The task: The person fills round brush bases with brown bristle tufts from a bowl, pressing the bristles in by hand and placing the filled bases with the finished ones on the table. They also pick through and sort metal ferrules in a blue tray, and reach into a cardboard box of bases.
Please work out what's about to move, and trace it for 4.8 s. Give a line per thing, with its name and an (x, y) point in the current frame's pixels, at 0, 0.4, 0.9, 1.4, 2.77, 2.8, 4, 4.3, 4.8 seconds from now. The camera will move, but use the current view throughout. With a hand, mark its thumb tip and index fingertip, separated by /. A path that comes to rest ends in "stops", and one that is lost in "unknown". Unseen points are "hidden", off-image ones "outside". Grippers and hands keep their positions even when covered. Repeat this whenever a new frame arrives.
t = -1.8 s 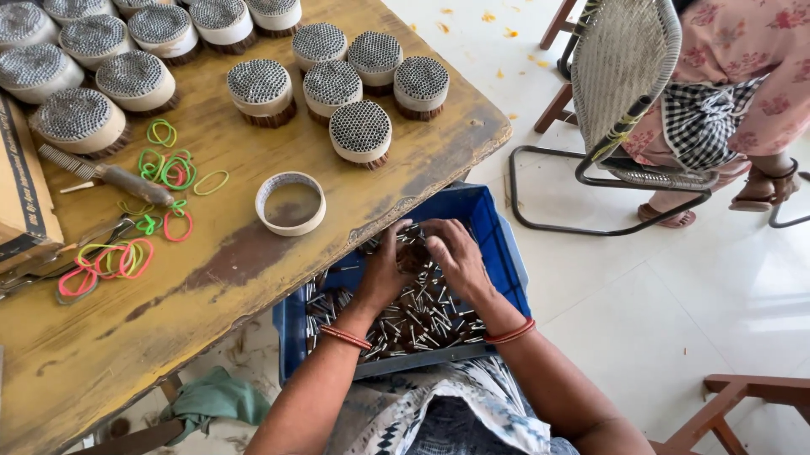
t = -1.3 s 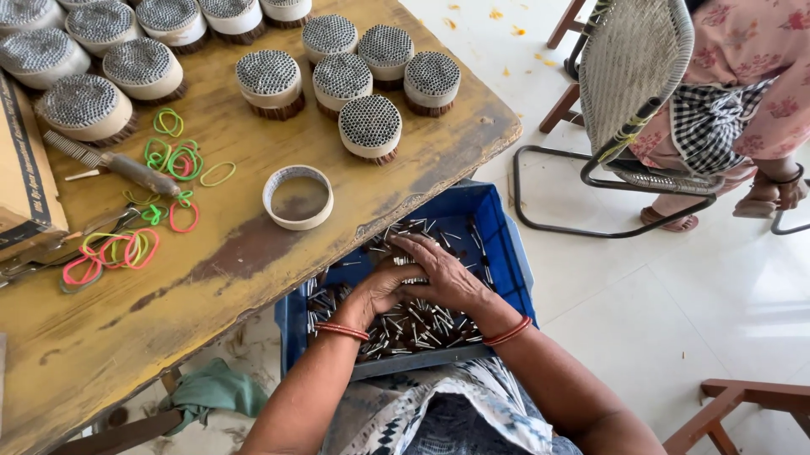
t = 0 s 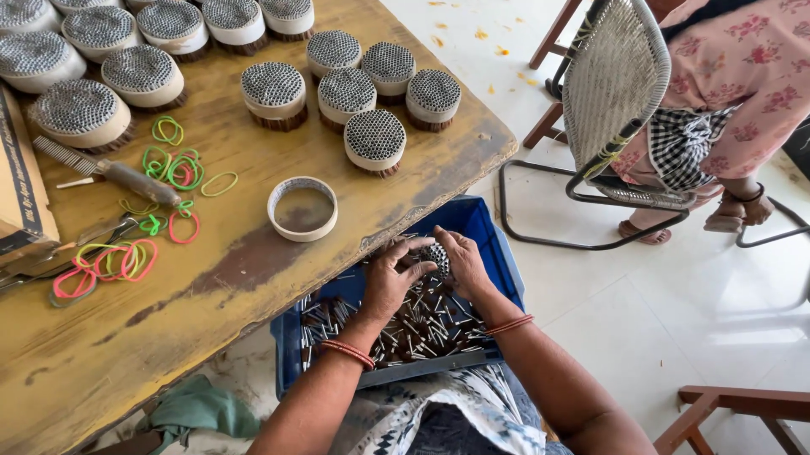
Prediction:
bunch of brown bristle tufts in metal ferrules: (430, 259) (428, 258) (275, 213) (280, 189) stops
left hand: (434, 263)/(426, 240) (428, 307)/(431, 301) (435, 329)/(433, 320) (380, 258)/(377, 248) (374, 282)/(349, 238) (370, 293)/(341, 242) (344, 264)/(347, 249) (359, 280)/(342, 255) (380, 261)/(382, 256)
right hand: (441, 227)/(431, 239) (430, 217)/(420, 228) (240, 218)/(238, 185) (380, 308)/(381, 309) (421, 260)/(410, 256) (422, 259)/(413, 254) (377, 289)/(375, 269) (373, 274)/(374, 258) (386, 292)/(382, 267)

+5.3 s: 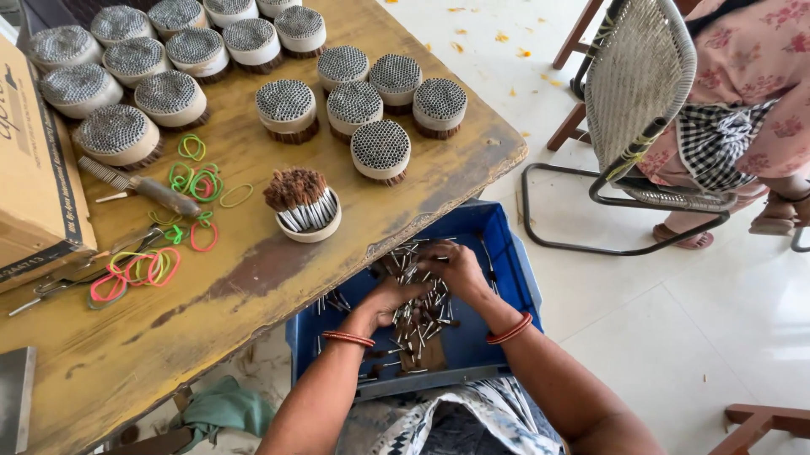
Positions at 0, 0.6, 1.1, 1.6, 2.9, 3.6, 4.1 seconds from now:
bunch of brown bristle tufts in metal ferrules: (408, 264) (412, 266) (397, 269) (408, 268) (403, 284) (397, 275) (410, 266)
left hand: (430, 289)/(428, 283) (424, 290)/(423, 268) (404, 258)/(406, 258) (427, 280)/(426, 269) (416, 275)/(419, 267) (389, 250)/(398, 250) (421, 277)/(418, 260)
right hand: (422, 267)/(420, 257) (413, 280)/(411, 254) (409, 282)/(406, 270) (422, 268)/(415, 261) (398, 305)/(393, 253) (422, 286)/(411, 273) (414, 271)/(418, 244)

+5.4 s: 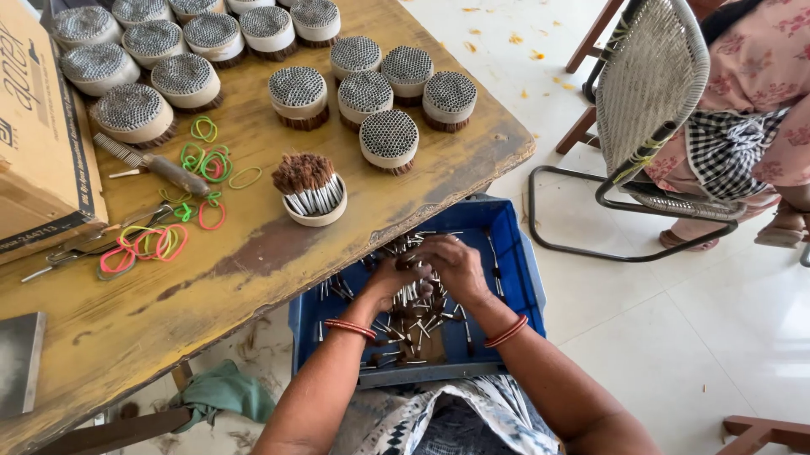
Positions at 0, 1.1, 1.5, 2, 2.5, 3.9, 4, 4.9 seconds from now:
bunch of brown bristle tufts in metal ferrules: (413, 268) (411, 263) (405, 255) (406, 286) (406, 273) (406, 269) (404, 260) (400, 257)
left hand: (424, 269)/(426, 262) (423, 275)/(419, 257) (422, 270)/(422, 257) (423, 280)/(428, 267) (407, 251)/(411, 245) (419, 276)/(421, 259) (413, 265)/(415, 254) (418, 268)/(414, 255)
right hand: (428, 256)/(420, 247) (418, 266)/(413, 255) (431, 267)/(415, 253) (399, 303)/(394, 249) (403, 293)/(395, 248) (404, 293)/(400, 243) (408, 278)/(406, 248) (421, 261)/(417, 248)

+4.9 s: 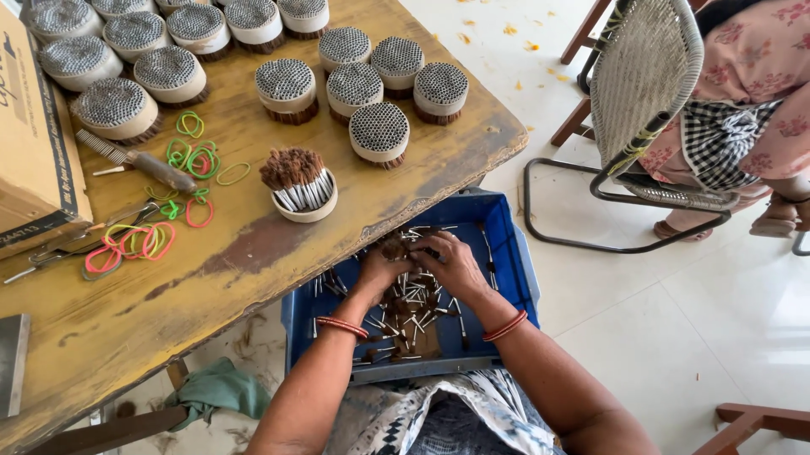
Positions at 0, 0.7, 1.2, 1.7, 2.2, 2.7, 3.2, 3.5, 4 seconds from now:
bunch of brown bristle tufts in metal ferrules: (397, 252) (396, 262) (403, 270) (407, 269) (404, 258) (415, 254) (405, 252) (409, 256) (409, 260)
left hand: (416, 263)/(412, 249) (398, 245)/(400, 242) (422, 278)/(427, 261) (420, 265)/(427, 260) (410, 263)/(409, 247) (424, 269)/(412, 230) (423, 262)/(410, 239) (423, 268)/(415, 237) (410, 246)/(409, 237)
right hand: (418, 255)/(414, 242) (418, 266)/(412, 255) (403, 294)/(393, 238) (397, 289)/(390, 236) (413, 259)/(411, 240) (422, 250)/(419, 243) (427, 245)/(420, 240) (424, 244)/(419, 241) (418, 260)/(416, 248)

